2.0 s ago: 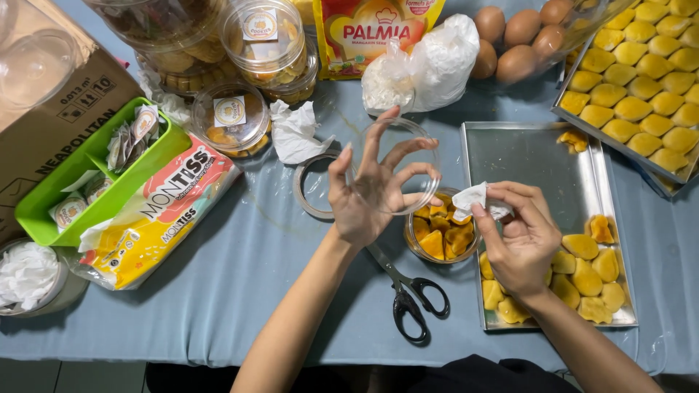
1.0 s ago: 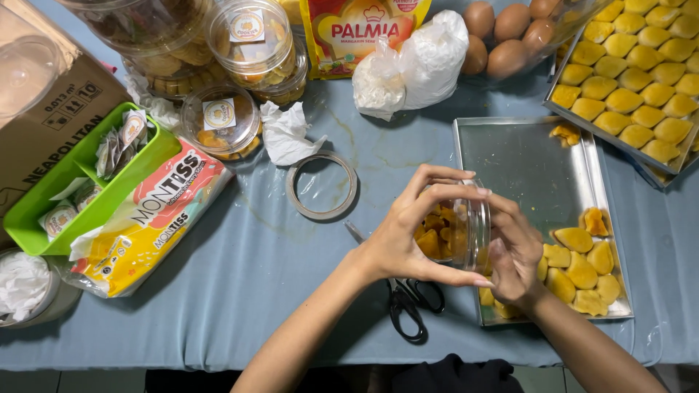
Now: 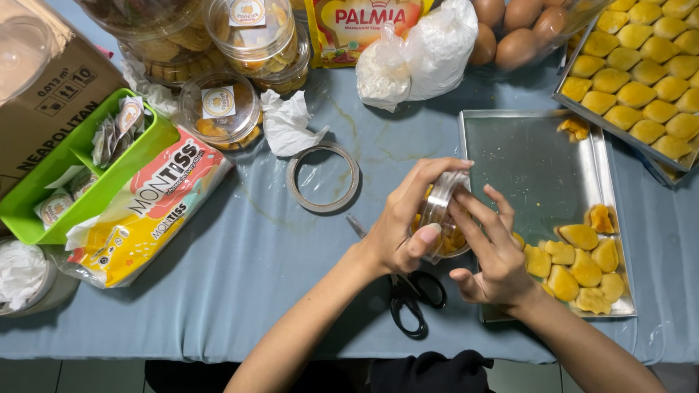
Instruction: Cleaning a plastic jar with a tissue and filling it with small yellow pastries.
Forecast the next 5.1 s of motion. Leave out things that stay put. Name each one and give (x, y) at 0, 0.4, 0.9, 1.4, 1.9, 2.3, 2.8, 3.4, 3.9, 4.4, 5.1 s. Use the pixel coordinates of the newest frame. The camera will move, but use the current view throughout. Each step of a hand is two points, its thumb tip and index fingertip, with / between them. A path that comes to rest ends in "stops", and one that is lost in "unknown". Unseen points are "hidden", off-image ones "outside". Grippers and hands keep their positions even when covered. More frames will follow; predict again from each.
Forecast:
clear round plastic lid: (442, 213) (443, 218) (429, 214) (455, 224) (467, 217) (464, 206) (459, 199) (475, 219) (461, 209) (479, 237) (449, 208)
crumpled white tissue: (457, 186) (449, 188) (435, 222) (442, 226) (444, 212) (464, 231) (471, 227) (465, 207) (460, 238) (461, 216) (465, 231)
left hand: (438, 237)/(465, 162) (413, 238)/(457, 168) (383, 218)/(439, 160) (426, 242)/(479, 188) (498, 270)/(449, 166) (496, 238)/(483, 182) (487, 234)/(466, 159) (505, 268)/(491, 182) (489, 268)/(432, 191) (486, 301)/(451, 218) (434, 235)/(414, 156)
right hand: (450, 280)/(450, 204) (429, 289)/(438, 211) (454, 296)/(431, 241) (442, 307)/(427, 253) (507, 258)/(447, 216) (512, 229)/(475, 222) (504, 214)/(487, 227) (529, 222)/(472, 184) (518, 205)/(472, 223) (544, 196)/(473, 201) (474, 254)/(469, 232)

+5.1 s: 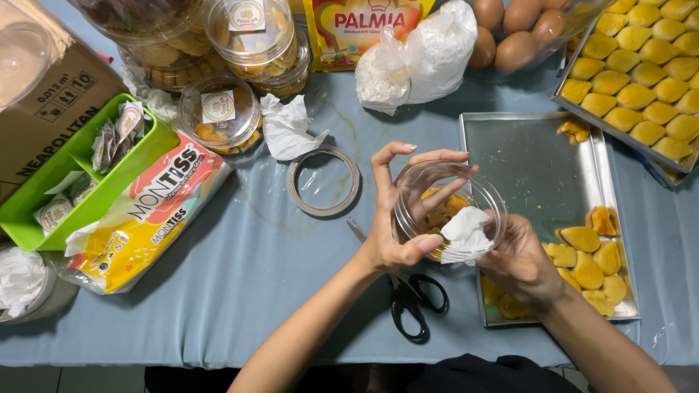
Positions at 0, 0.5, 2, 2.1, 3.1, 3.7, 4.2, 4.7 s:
clear round plastic lid: (450, 211) (397, 191) (443, 229) (439, 226) (441, 229) (439, 233) (443, 233) (434, 224)
crumpled white tissue: (466, 234) (478, 205) (456, 242) (449, 239) (451, 239) (450, 239) (454, 238) (441, 240)
left hand: (436, 238)/(415, 159) (356, 183)/(379, 118) (441, 260)/(466, 187) (433, 252)/(456, 176) (437, 263)/(461, 176) (439, 269)/(466, 181) (441, 271)/(467, 181) (429, 255)/(451, 174)
right hand: (475, 257)/(471, 235) (500, 220)/(488, 194) (471, 263)/(463, 243) (462, 261)/(454, 243) (459, 249)/(454, 245) (460, 246)/(455, 248) (463, 247)/(457, 248) (455, 263)/(449, 249)

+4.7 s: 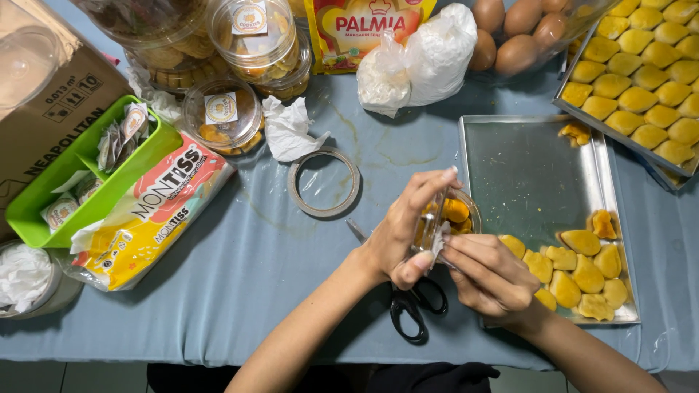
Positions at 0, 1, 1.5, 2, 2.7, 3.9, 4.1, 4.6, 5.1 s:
clear round plastic lid: (431, 226) (424, 221) (434, 225) (451, 241) (448, 245) (451, 233) (448, 232) (453, 234) (446, 232)
crumpled white tissue: (439, 242) (427, 240) (440, 238) (458, 259) (465, 258) (463, 245) (454, 258) (469, 236) (457, 242)
left hand: (426, 257)/(449, 177) (411, 239)/(437, 160) (418, 238)/(451, 161) (445, 276)/(487, 204) (446, 279)/(486, 209) (444, 269)/(479, 192) (443, 266)/(477, 191) (448, 269)/(482, 194) (441, 269)/(473, 191)
right hand: (453, 266)/(447, 251) (438, 271)/(432, 248) (473, 317)/(445, 241) (458, 251)/(469, 247) (465, 245)/(469, 246) (469, 228)/(471, 235) (455, 251)/(463, 249) (478, 235)/(484, 232) (466, 261)/(461, 256)

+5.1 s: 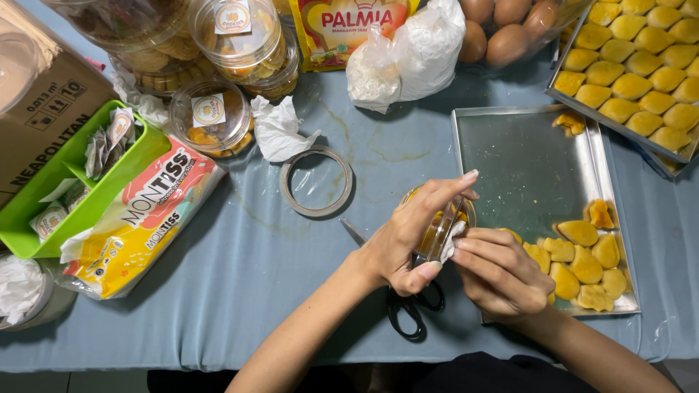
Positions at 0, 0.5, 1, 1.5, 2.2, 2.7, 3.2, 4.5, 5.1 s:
crumpled white tissue: (453, 238) (458, 232) (450, 234) (443, 236) (455, 217) (450, 224) (458, 215) (460, 206) (455, 206)
left hand: (436, 266)/(467, 187) (438, 270)/(470, 188) (435, 263)/(462, 183) (427, 259)/(455, 178) (401, 218)/(461, 140) (426, 232)/(469, 160) (443, 248)/(475, 171) (441, 246)/(472, 176) (432, 243)/(466, 176)
right hand: (463, 257)/(457, 252) (453, 256)/(459, 248) (447, 261)/(454, 250) (447, 275)/(447, 252) (464, 267)/(457, 232) (457, 265)/(444, 236) (459, 264)/(452, 235) (457, 257)/(457, 228) (455, 256)/(453, 223)

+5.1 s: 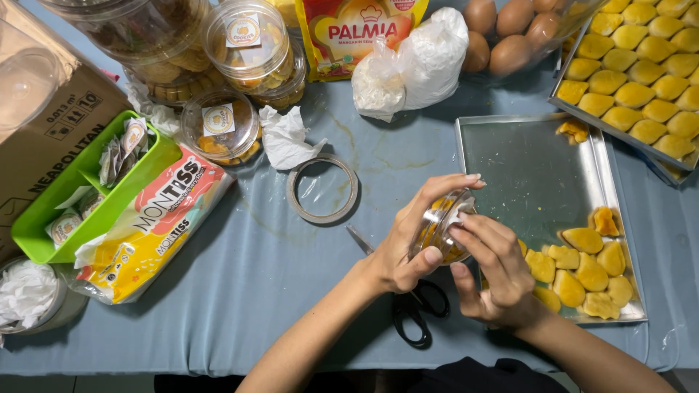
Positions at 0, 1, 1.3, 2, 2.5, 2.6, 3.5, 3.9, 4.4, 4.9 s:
clear round plastic lid: (444, 228) (457, 241) (457, 245) (458, 245) (454, 240) stops
crumpled white tissue: (459, 214) (455, 274) (459, 276) (463, 270) (456, 258) (456, 250) (462, 256) (473, 245) (468, 248) (466, 248)
left hand: (436, 251)/(469, 184) (452, 278)/(492, 186) (449, 270)/(507, 203) (442, 263)/(506, 203) (435, 248)/(494, 189) (431, 242)/(487, 180) (433, 241)/(495, 185) (432, 240)/(495, 181) stops
right hand: (460, 263)/(457, 231) (464, 248)/(483, 204) (470, 256)/(482, 215) (476, 249)/(483, 217) (467, 238)/(473, 202) (470, 233)/(470, 200) (471, 237)/(477, 203) (488, 229)/(480, 205) (475, 232)/(477, 203) (468, 232)/(474, 201)

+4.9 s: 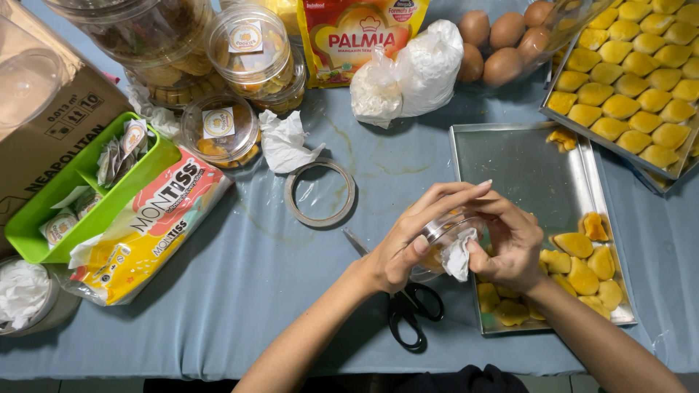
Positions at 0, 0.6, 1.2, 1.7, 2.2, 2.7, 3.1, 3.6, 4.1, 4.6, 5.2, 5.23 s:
crumpled white tissue: (458, 254) (444, 269) (443, 266) (459, 249) (449, 260) (458, 252) (465, 243) (443, 269) (458, 253) (439, 270) (467, 241) (461, 246)
right hand: (460, 239)/(465, 208) (450, 251)/(469, 207) (451, 248)/(468, 211) (466, 233)/(467, 209) (459, 242)/(468, 207) (465, 235)/(470, 207) (473, 229)/(467, 206) (449, 249)/(463, 205) (463, 231)/(465, 208) (448, 253)/(468, 211) (477, 230)/(473, 210) (470, 235)/(472, 211)

